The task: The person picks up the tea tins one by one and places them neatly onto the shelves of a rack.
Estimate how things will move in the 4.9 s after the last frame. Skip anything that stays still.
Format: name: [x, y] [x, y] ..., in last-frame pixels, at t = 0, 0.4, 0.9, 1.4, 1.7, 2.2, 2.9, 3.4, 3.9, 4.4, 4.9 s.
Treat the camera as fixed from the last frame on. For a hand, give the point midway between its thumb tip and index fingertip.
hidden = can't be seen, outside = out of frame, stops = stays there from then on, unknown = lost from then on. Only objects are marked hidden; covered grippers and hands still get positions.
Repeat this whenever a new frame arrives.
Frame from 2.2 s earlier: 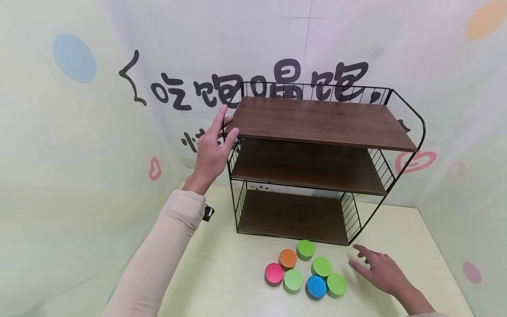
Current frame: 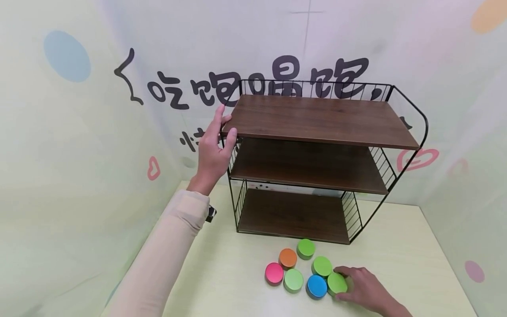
lime green round tea tin: [337, 284] [338, 283] [339, 280] [341, 264] [341, 259] [344, 243] [349, 217] [356, 203] [367, 185] [377, 166] [385, 145]
right hand: [326, 284] [326, 284] [327, 280] [331, 262] [331, 258] [334, 242] [340, 216] [345, 201] [355, 184] [371, 163] [377, 142]

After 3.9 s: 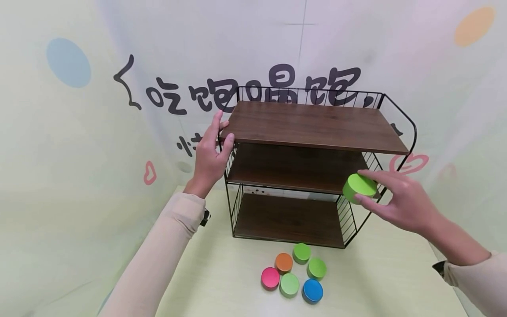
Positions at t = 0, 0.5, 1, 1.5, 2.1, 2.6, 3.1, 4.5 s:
lime green round tea tin: [360, 188] [369, 169] [376, 149] [382, 136] [387, 133] [391, 134] [397, 135] [398, 135]
right hand: [349, 187] [363, 167] [368, 146] [373, 131] [379, 130] [383, 130] [387, 132] [391, 132]

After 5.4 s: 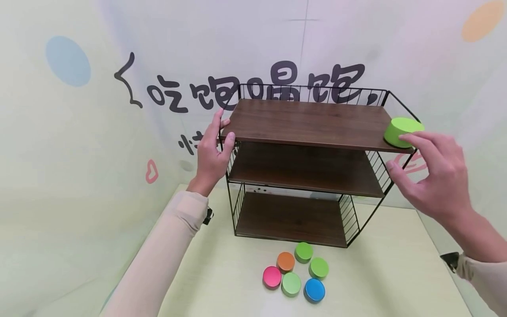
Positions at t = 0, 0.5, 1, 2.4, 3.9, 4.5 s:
right hand: [388, 151] [354, 188] [326, 219] [299, 274] [301, 291] [302, 287]

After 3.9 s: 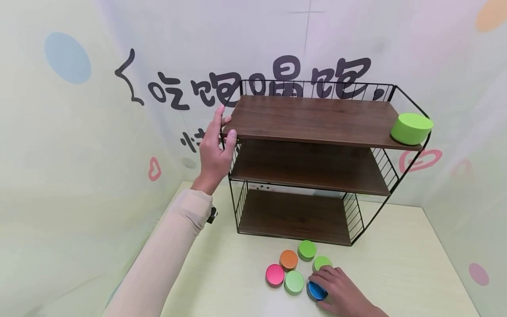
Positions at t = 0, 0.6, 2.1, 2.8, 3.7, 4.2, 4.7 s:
blue round tea tin: [318, 289] [318, 285] [326, 254] [334, 240] [354, 201] [359, 175] [370, 138]
right hand: [304, 290] [305, 286] [312, 254] [321, 241] [342, 202] [348, 175] [355, 137]

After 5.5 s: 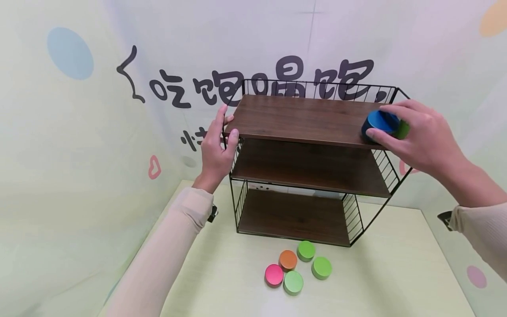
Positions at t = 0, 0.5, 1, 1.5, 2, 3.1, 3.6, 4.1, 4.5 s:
right hand: [367, 123] [369, 123] [369, 123] [372, 126] [372, 145] [346, 199] [329, 219] [320, 234] [317, 245]

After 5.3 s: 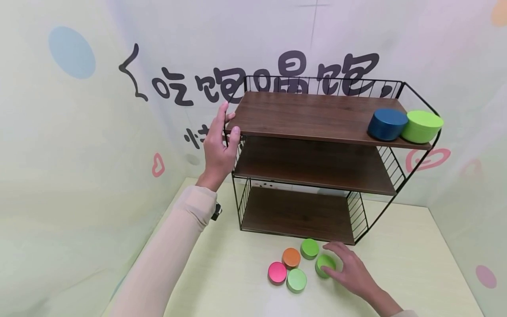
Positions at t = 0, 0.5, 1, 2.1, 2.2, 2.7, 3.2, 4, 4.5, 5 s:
lime green round tea tin: [326, 266] [326, 266] [326, 266] [326, 266] [326, 266] [326, 259] [321, 254] [327, 236] [327, 228] [328, 213]
right hand: [315, 257] [314, 263] [315, 266] [316, 265] [316, 265] [315, 259] [311, 254] [316, 237] [316, 228] [317, 214]

